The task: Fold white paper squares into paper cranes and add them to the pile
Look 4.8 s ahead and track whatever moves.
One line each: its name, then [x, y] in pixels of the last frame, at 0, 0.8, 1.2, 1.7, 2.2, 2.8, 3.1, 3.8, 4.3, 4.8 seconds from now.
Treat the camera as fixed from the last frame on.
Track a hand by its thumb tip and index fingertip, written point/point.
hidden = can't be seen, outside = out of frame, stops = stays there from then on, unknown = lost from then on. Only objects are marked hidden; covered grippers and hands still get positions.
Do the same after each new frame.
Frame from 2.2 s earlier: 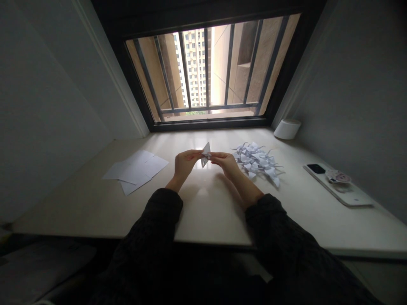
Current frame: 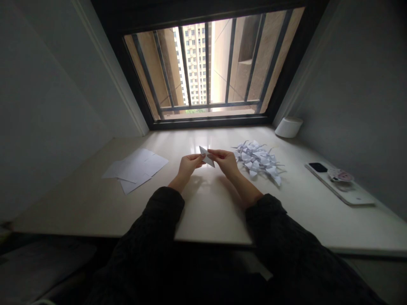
left hand: [206, 154]/[206, 157] [204, 152]/[203, 153] [204, 151]/[206, 154] [205, 153]/[206, 156] [200, 151]/[202, 151] [197, 149]/[198, 150] [197, 148]/[196, 149] [199, 149]/[202, 151] [195, 149]/[197, 149] [200, 149]/[200, 149]
right hand: [208, 155]/[208, 151] [207, 154]/[204, 158] [205, 156]/[206, 159] [204, 159]/[207, 165] [202, 161]/[206, 166] [200, 162]/[205, 168] [200, 164]/[204, 168] [203, 159]/[205, 164] stops

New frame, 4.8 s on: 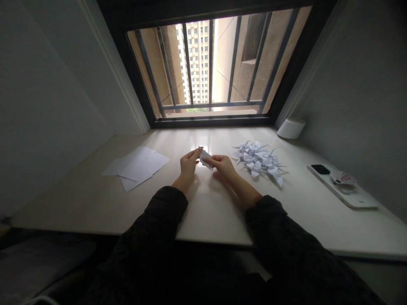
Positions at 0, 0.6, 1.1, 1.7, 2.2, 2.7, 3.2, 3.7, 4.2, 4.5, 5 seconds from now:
partly folded white paper crane: [205, 158] [204, 158] [204, 156] [203, 158] [198, 157] [197, 157] [197, 158] [202, 163] [209, 151] stops
left hand: [202, 148]/[202, 149] [200, 147]/[202, 148] [206, 152]/[207, 152] [200, 147]/[202, 149] [194, 145]/[197, 147] [191, 143]/[195, 146] [192, 143]/[195, 147] [205, 149]/[205, 151] stops
right hand: [204, 159]/[208, 165] [203, 159]/[205, 165] [204, 159]/[206, 165] [201, 159]/[202, 164] [200, 162]/[200, 165] [200, 163]/[201, 166] [197, 169]/[202, 173] [202, 162]/[208, 158] [211, 151]/[210, 147] [211, 152]/[211, 147] [209, 156]/[207, 148]

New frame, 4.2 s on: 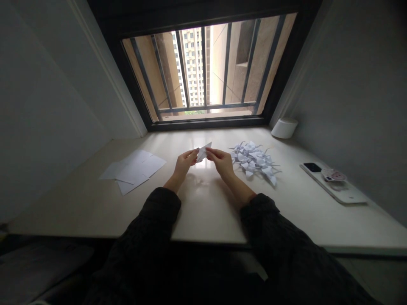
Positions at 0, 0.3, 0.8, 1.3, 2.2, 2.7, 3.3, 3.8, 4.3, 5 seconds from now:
left hand: [198, 148]/[201, 151] [197, 149]/[199, 152] [198, 151]/[199, 153] [202, 155]/[202, 149] [203, 155]/[202, 153] stops

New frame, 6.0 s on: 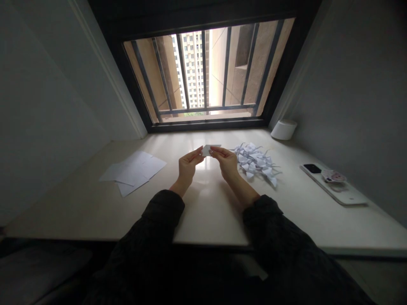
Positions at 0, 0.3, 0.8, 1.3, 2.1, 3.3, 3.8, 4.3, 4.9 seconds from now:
partly folded white paper crane: [207, 150] [208, 149] [207, 150] [206, 151] [209, 151] [200, 155] stops
left hand: [204, 154]/[201, 147] [205, 156]/[200, 147] [204, 154]/[203, 155] [205, 154]/[206, 157] [204, 155]/[205, 157] [200, 154]/[200, 158] [203, 157]/[193, 143] [203, 157]/[203, 150] [204, 157]/[203, 150]
right hand: [210, 152]/[211, 147] [211, 151]/[213, 147] [210, 152]/[212, 147] [209, 153]/[211, 149] [211, 152]/[220, 155] [205, 158]/[208, 151] [208, 155]/[210, 153] [208, 156]/[204, 154] [205, 157]/[204, 153]

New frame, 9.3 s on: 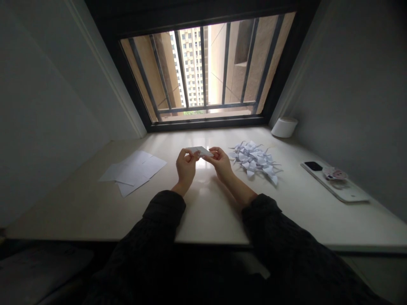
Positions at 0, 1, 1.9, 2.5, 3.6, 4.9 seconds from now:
left hand: [199, 152]/[192, 156] [198, 152]/[192, 157] [200, 154]/[189, 150] [201, 154]/[193, 147] [202, 156]/[202, 152] [199, 152]/[198, 149]

